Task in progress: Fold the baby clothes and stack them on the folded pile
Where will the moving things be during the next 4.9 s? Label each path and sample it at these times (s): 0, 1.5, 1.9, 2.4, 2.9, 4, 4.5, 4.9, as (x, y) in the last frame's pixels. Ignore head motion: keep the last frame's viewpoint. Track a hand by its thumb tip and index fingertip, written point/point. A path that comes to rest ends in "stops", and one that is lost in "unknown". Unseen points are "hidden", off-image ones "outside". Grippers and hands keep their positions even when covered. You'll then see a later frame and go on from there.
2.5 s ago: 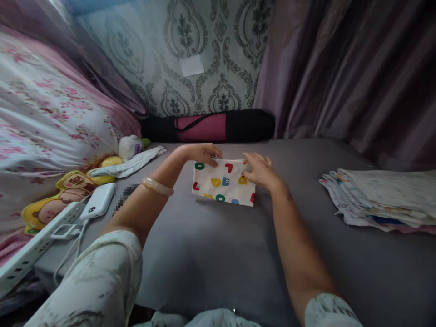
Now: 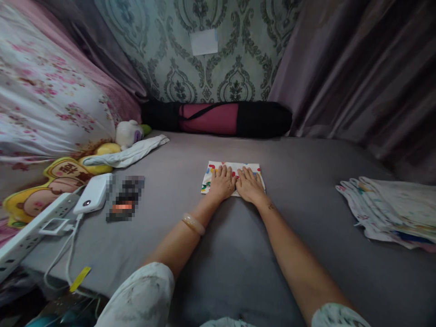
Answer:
left hand: (236, 177)/(230, 168) (220, 173)/(216, 166) (205, 159)/(210, 164) (198, 158)/(204, 159) (199, 158)/(205, 159) (227, 175)/(225, 168) (222, 173)/(217, 166) (215, 172)/(212, 168)
right hand: (238, 180)/(238, 171) (231, 173)/(236, 165) (222, 173)/(228, 164) (209, 171)/(216, 163) (203, 181)/(206, 165) (235, 174)/(240, 166) (243, 174)/(250, 167) (262, 172)/(259, 171)

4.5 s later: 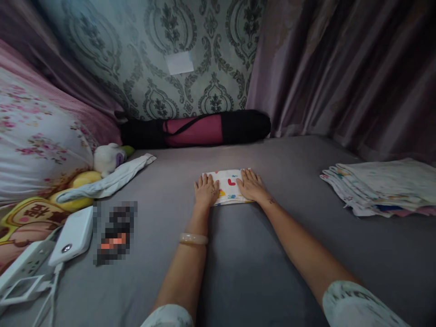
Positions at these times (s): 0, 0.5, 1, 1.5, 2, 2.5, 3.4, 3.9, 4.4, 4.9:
white baby garment with colorful letters: (229, 187) (232, 187) (232, 187) (231, 186) (275, 181) (402, 168) (424, 176) (407, 180) (396, 178) (363, 171)
left hand: (217, 182)/(211, 175) (210, 182)/(207, 179) (207, 186)/(202, 190) (208, 182)/(203, 182) (254, 168)/(248, 164) (346, 159)/(351, 154) (387, 179)/(379, 168) (397, 192)/(373, 174) (373, 198)/(355, 183) (267, 189)/(270, 190)
right hand: (238, 179)/(243, 171) (255, 173)/(252, 174) (254, 180)/(258, 184) unknown

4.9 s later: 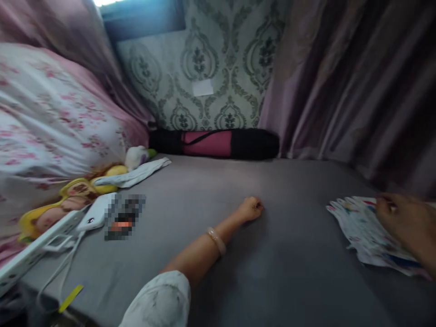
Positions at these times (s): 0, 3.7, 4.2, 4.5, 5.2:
white long-sleeved baby shirt with bear print: (135, 174) (203, 180) (226, 203) stops
left hand: (261, 209)/(265, 211) (204, 146)/(212, 151) (219, 173)/(220, 169) (224, 179)/(226, 175) (223, 180)/(221, 181)
right hand: (378, 200)/(369, 184) (232, 174)/(227, 173) (261, 198)/(258, 200) (245, 200)/(240, 193) (237, 190)/(235, 188)

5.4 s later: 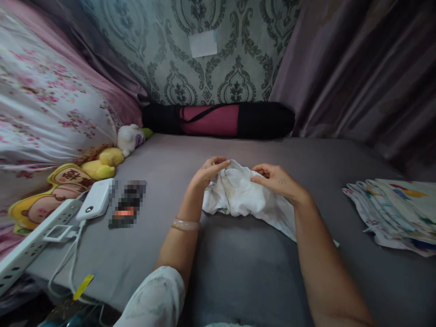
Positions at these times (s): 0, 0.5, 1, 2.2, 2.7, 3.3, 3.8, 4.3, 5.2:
white long-sleeved baby shirt with bear print: (238, 192) (250, 187) (264, 183) (257, 186) (252, 187) (237, 181) (227, 164) (250, 141) (244, 143)
left hand: (230, 161)/(227, 162) (235, 182)/(224, 176) (242, 171)/(236, 180) (245, 170)/(245, 164) (238, 160)/(235, 160) (212, 153)/(208, 154) (188, 113)/(185, 115) (204, 107)/(204, 109) unknown
right hand: (252, 179)/(249, 174) (266, 161)/(262, 163) (295, 158)/(289, 160) (293, 158)/(291, 160) (284, 162)/(280, 165) (277, 157)/(273, 160) (298, 116)/(293, 123) (306, 97)/(299, 108) (324, 77)/(309, 88)

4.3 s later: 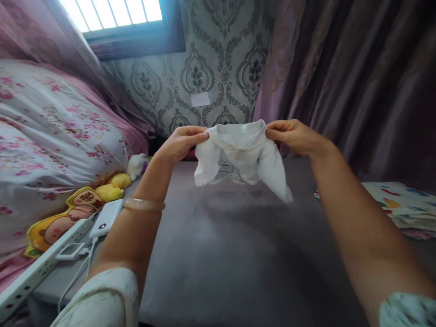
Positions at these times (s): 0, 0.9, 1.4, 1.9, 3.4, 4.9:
white long-sleeved baby shirt with bear print: (237, 156) (234, 158) (231, 228) (230, 224) (227, 208) (223, 203)
right hand: (261, 133)/(261, 137) (268, 124)/(264, 128) (258, 158)/(255, 160) (244, 185)/(245, 187) (236, 173)/(237, 175) (299, 186)/(297, 190)

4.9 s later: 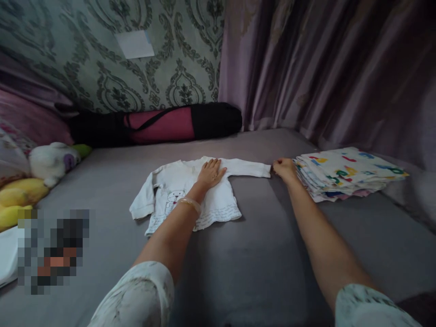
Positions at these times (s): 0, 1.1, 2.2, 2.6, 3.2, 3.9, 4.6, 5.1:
right hand: (272, 162)/(269, 165) (274, 164)/(278, 165) (273, 161)/(276, 162) (272, 162)/(273, 163) (224, 165)/(225, 160) (245, 169)/(249, 162) (234, 165)/(234, 160) (196, 167)/(205, 159)

